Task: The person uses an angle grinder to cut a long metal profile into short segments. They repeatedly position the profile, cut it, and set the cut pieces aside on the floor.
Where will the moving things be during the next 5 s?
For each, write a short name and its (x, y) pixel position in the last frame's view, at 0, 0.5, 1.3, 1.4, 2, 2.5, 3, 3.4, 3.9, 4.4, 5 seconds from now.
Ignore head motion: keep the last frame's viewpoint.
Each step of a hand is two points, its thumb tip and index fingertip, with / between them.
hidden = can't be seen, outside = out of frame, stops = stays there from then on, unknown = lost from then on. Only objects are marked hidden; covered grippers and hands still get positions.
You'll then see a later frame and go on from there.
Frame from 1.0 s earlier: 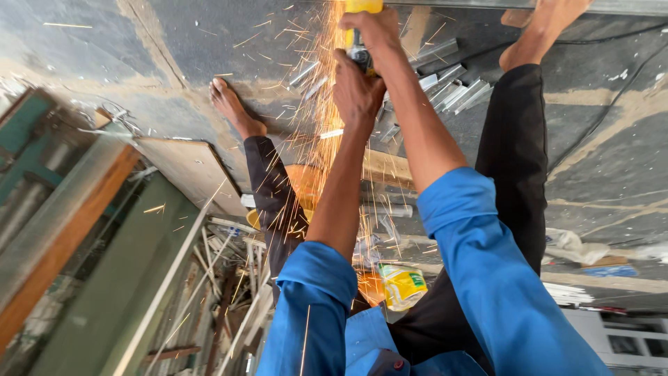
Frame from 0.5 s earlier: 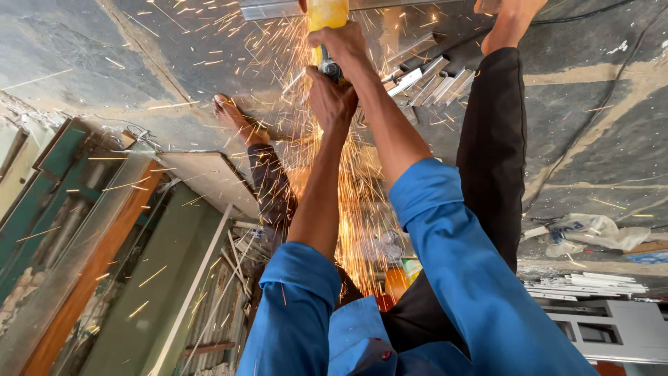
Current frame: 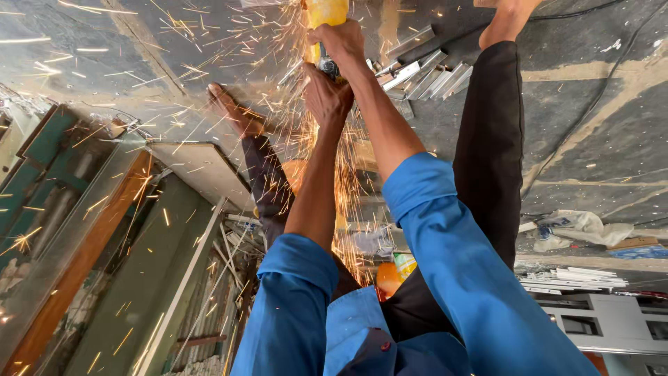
yellow angle grinder: (328, 21) (332, 29) (363, 66) (366, 60) (367, 23) (362, 25) (340, 27) (335, 36) (348, 65) (359, 48) (353, 59)
left hand: (357, 70)/(323, 78) (360, 79)/(322, 84) (379, 118)/(344, 108) (384, 113)/(347, 101) (379, 49)/(346, 41) (373, 59)/(340, 46) (359, 86)/(328, 82) (353, 87)/(322, 86) (359, 116)/(331, 110) (376, 94)/(346, 91) (371, 86)/(342, 73)
right hand: (312, 40)/(321, 36) (317, 49)/(325, 46) (346, 81)/(353, 74) (351, 76)/(357, 70) (367, 2)/(370, 3) (359, 5)/(362, 5) (325, 47)/(329, 42) (320, 53)/(329, 47) (332, 81)/(340, 78) (345, 57)/(352, 51) (344, 47)/(355, 43)

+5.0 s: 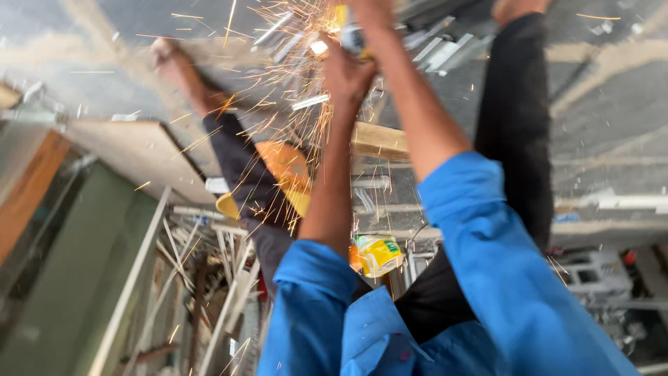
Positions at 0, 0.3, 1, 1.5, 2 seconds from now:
yellow angle grinder: (349, 19) outside (347, 16) (336, 34) (358, 43)
left hand: (370, 53)/(334, 36) (353, 63)/(315, 59) (363, 77)/(330, 73) (359, 62)/(326, 61) (369, 107)/(336, 94)
right hand: (339, 2)/outside (313, 7)/outside (328, 32)/(337, 20) (324, 14)/(334, 16) (336, 65)/(344, 55)

